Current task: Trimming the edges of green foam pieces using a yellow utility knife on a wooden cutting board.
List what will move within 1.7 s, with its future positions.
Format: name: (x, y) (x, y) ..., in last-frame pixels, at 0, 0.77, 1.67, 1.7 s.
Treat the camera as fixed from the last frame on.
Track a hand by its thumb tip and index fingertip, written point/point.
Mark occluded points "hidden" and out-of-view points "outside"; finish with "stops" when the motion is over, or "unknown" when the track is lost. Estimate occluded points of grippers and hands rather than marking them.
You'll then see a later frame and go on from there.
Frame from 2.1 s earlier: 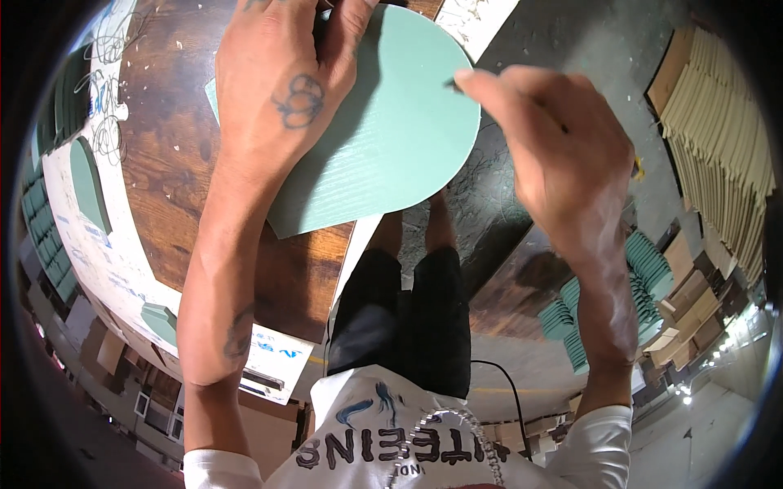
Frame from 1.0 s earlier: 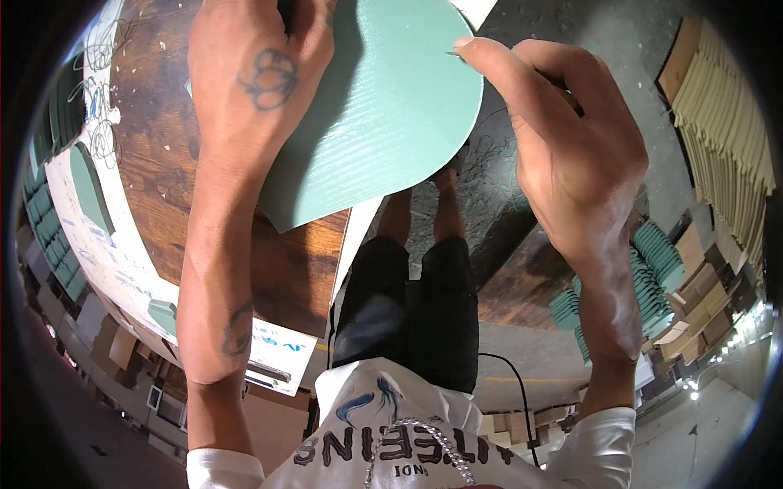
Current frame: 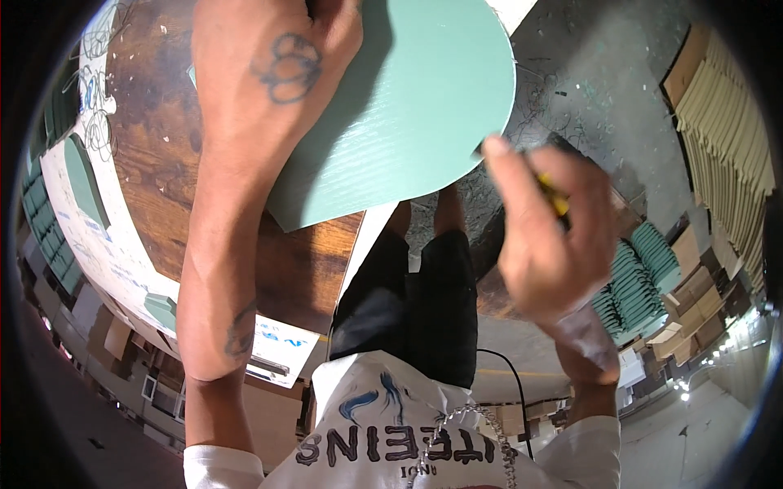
green arch-shaped foam piece: (367, 98) (340, 94) stops
yellow and black utility knife: (544, 189) (505, 223) (493, 228) (495, 231)
right hand: (498, 171)/(490, 141) (458, 213)/(495, 142) (464, 184)/(459, 154) (467, 188)/(462, 156)

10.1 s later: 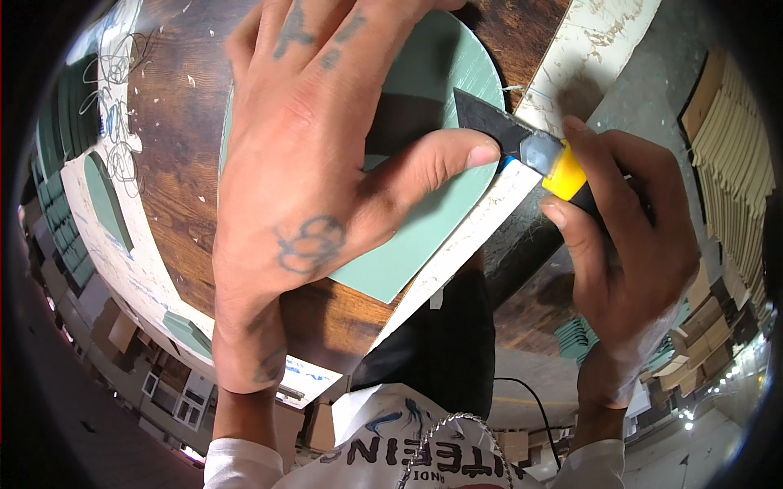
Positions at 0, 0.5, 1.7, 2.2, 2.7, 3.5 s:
green arch-shaped foam piece: hidden (381, 128) (358, 133) (357, 132) stops
yellow and black utility knife: (569, 174) (579, 139) (538, 74) (551, 111) (523, 61) (536, 88)
right hand: (562, 199)/(565, 129) (559, 175)/(570, 93) (549, 110)/(512, 36) (555, 138)/(523, 68) (535, 93)/(491, 17) (547, 113)/(506, 49)

